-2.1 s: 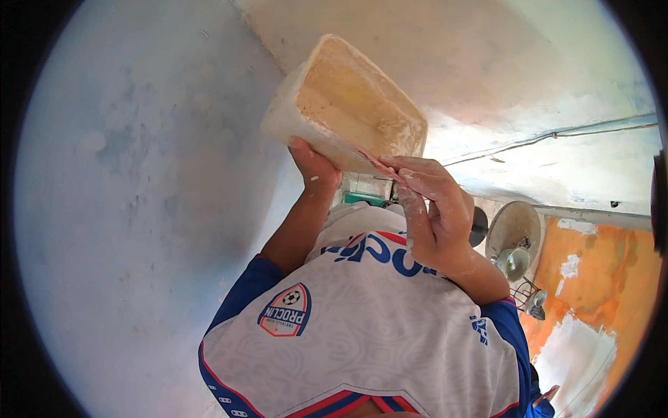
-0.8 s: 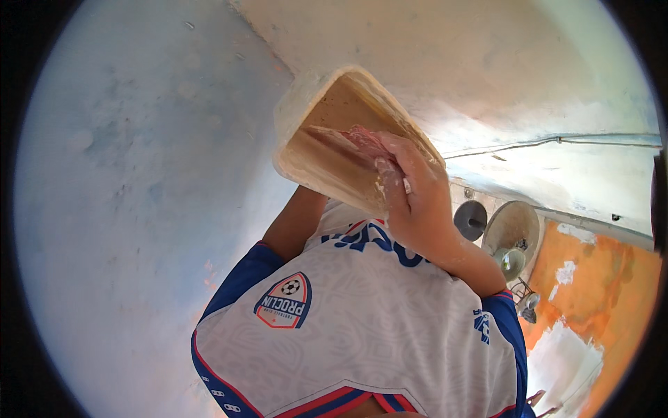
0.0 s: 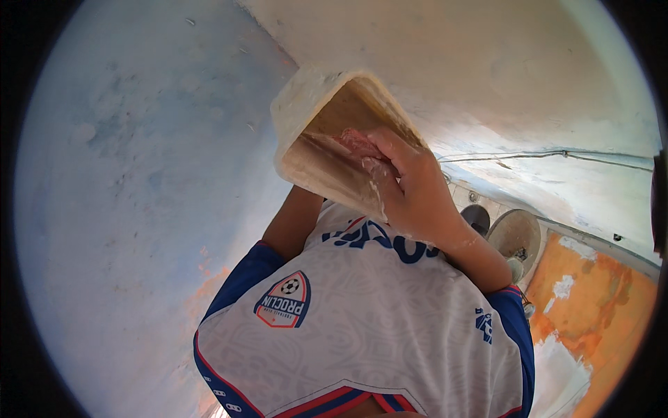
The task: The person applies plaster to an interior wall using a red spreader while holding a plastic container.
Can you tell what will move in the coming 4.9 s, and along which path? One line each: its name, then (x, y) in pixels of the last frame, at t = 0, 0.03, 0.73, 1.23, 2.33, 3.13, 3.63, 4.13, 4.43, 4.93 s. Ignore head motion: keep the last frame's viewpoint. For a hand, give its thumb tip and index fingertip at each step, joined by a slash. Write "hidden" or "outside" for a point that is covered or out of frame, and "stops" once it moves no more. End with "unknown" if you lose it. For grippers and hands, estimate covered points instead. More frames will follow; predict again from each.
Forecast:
translucent plastic plaster container: (344, 136) (345, 137) (356, 124) (364, 124) (362, 143) (352, 134) (340, 127) (335, 124) (328, 120) (354, 131)
red plastic spreader: (353, 149) (354, 150) (388, 146) (384, 132) (393, 126) (366, 122) (351, 137) (370, 139) (391, 122) (419, 88)
left hand: (300, 120)/(337, 101) (300, 120)/(337, 101) (312, 100)/(350, 83) (299, 117)/(338, 98) (316, 131)/(332, 125) (314, 127)/(344, 122) (312, 125)/(337, 113) (304, 126)/(328, 110) (294, 121)/(322, 110) (306, 123)/(327, 107)
right hand: (378, 163)/(363, 139) (379, 163)/(363, 140) (427, 157)/(412, 132) (415, 130)/(396, 103) (410, 116)/(394, 108) (408, 140)/(403, 130) (389, 149)/(373, 149) (414, 158)/(392, 152) (429, 142)/(419, 135) (454, 83)/(432, 43)

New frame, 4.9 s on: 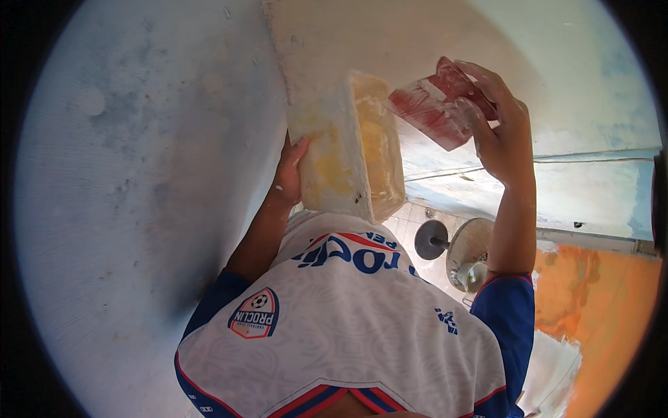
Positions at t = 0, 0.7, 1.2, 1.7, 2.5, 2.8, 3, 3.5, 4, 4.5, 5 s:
translucent plastic plaster container: (347, 147) (361, 163) (347, 151) (351, 153) (339, 144) (331, 140) (322, 133) (317, 135) stops
red plastic spreader: (438, 104) (437, 130) (416, 175) (413, 98) (377, 156) (362, 160) (364, 146) (387, 145) (356, 158) (374, 148) (388, 140)
left hand: (300, 138)/(318, 123) (326, 149)/(329, 116) (305, 147)/(312, 116) (297, 140)/(323, 122) (286, 143)/(305, 116) (270, 142)/(294, 113) (264, 145)/(286, 114) (260, 139)/(290, 120) (264, 133)/(295, 117) (250, 149)/(278, 119) (254, 156)/(282, 119)
right hand: (467, 102)/(456, 67) (427, 139)/(433, 95) (408, 184)/(410, 148) (404, 103)/(397, 66) (399, 171)/(361, 147) (391, 177)/(359, 146) (393, 167)/(358, 131) (428, 151)/(439, 112) (403, 160)/(406, 127) (401, 171)/(411, 145) (417, 164)/(432, 136)

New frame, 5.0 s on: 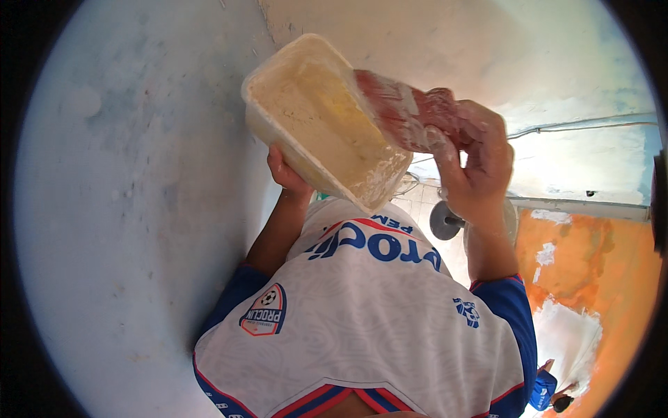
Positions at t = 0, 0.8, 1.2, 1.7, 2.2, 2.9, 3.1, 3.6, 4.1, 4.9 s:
translucent plastic plaster container: (326, 121) (328, 138) (328, 150) (329, 147) (334, 146) (334, 141) (342, 132) (351, 131) (328, 138) (348, 136)
red plastic spreader: (405, 113) (329, 119) (336, 137) (341, 126) (333, 156) (366, 125) (388, 116) (435, 136) (410, 156) (449, 110)
left hand: (269, 147)/(292, 108) (277, 148)/(307, 114) (276, 152)/(306, 117) (278, 154)/(307, 119) (276, 157)/(305, 119) (271, 152)/(304, 113) (291, 143)/(316, 110) (296, 139)/(327, 106) (293, 142)/(331, 111) (317, 125)/(348, 97)
right hand: (436, 133)/(448, 104) (355, 145)/(340, 109) (363, 154)/(340, 118) (371, 151)/(351, 115) (362, 164)/(339, 132) (410, 147)/(392, 108) (423, 144)/(410, 108) (464, 153)/(453, 107) (447, 173)/(428, 118) (469, 137)/(458, 88)

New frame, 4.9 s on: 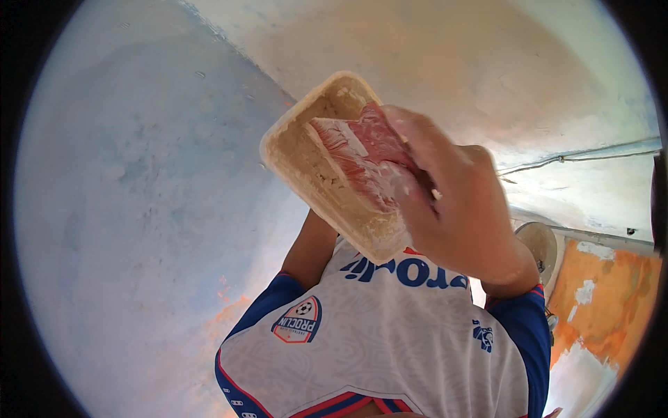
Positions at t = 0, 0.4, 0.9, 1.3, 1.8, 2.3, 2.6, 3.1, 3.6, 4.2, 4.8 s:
translucent plastic plaster container: (344, 162) (348, 158) (359, 159) (372, 164) (376, 164) (378, 162) (362, 166) (322, 150) (339, 152) (383, 172) (383, 180)
red plastic spreader: (363, 155) (356, 174) (361, 166) (361, 169) (369, 170) (369, 178) (390, 162) (373, 137) (369, 147) (394, 167) (389, 168)
left hand: (313, 153)/(348, 125) (316, 153)/(347, 122) (320, 148)/(350, 117) (310, 161)/(345, 118) (317, 163)/(336, 114) (315, 167)/(332, 114) (298, 168)/(336, 127) (323, 130)/(363, 116) (308, 142)/(344, 123) (347, 156)/(386, 154) (346, 163)/(380, 157)
right hand: (393, 180)/(374, 129) (389, 192)/(381, 145) (385, 187)/(373, 141) (386, 184)/(370, 142) (380, 185)/(367, 145) (387, 190)/(370, 155) (431, 174)/(422, 131) (408, 157)/(413, 111) (395, 161)/(395, 130) (402, 174)/(409, 179) (391, 176)/(396, 177)

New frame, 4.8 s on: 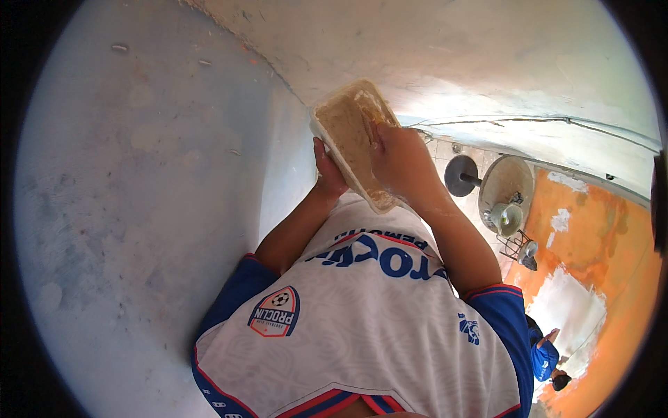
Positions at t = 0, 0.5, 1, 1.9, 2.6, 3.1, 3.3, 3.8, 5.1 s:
translucent plastic plaster container: (361, 144) (365, 147) (370, 150) (378, 153) (371, 143) (370, 142) (367, 139) (370, 138) (369, 131)
red plastic spreader: (372, 134) (365, 148) (370, 149) (385, 138) (377, 137) (377, 157) (375, 156) (368, 143) (376, 144)
left hand: (313, 133)/(352, 115) (316, 134)/(352, 117) (315, 134)/(358, 116) (328, 130)/(367, 113) (315, 127)/(356, 107) (316, 115)/(357, 100) (316, 114)/(355, 101) (313, 115)/(356, 97) (309, 112)/(356, 90)
right hand: (377, 145)/(382, 143) (366, 153)/(369, 148) (374, 153)/(369, 140) (389, 155)/(389, 148) (389, 156)/(382, 130) (390, 164)/(381, 139) (390, 162)/(379, 137) (382, 155)/(377, 129) (391, 154)/(384, 130)

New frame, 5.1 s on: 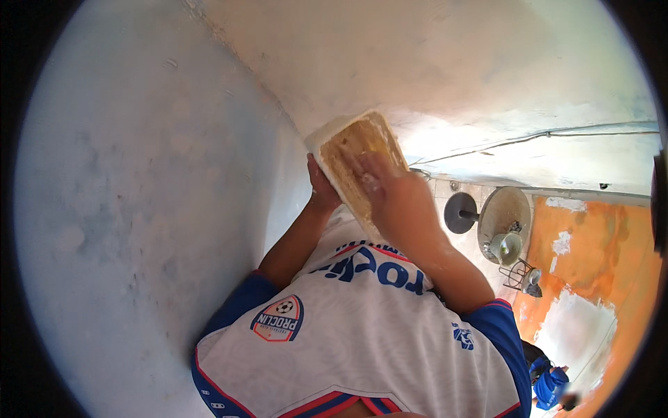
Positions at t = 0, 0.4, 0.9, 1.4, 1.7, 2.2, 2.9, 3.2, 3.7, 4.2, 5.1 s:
translucent plastic plaster container: (360, 167) (356, 157) (355, 143) (348, 135) (346, 133) (366, 151) (361, 153) (373, 162) (378, 164) (382, 156) (378, 150)
red plastic spreader: (363, 176) (376, 156) (405, 154) (394, 175) (403, 177) (413, 152) (488, 136) (469, 130) (459, 145) (457, 183) (431, 150)
left hand: (305, 150)/(347, 129) (298, 145)/(339, 122) (291, 140)/(330, 116) (287, 144)/(313, 121) (285, 145)/(311, 121) (301, 134)/(347, 115) (296, 139)/(344, 122) (310, 136)/(353, 130) (315, 135)/(358, 127) (321, 130)/(361, 123) (313, 136)/(352, 116)
right hand: (377, 183)/(369, 163) (394, 166)/(387, 142) (426, 160)/(423, 137) (414, 188)/(405, 161) (437, 195)/(432, 172) (448, 143)/(443, 123) (518, 142)/(518, 121) (502, 120)/(499, 83) (462, 118)/(442, 101) (452, 156)/(434, 143) (426, 155)/(418, 127)

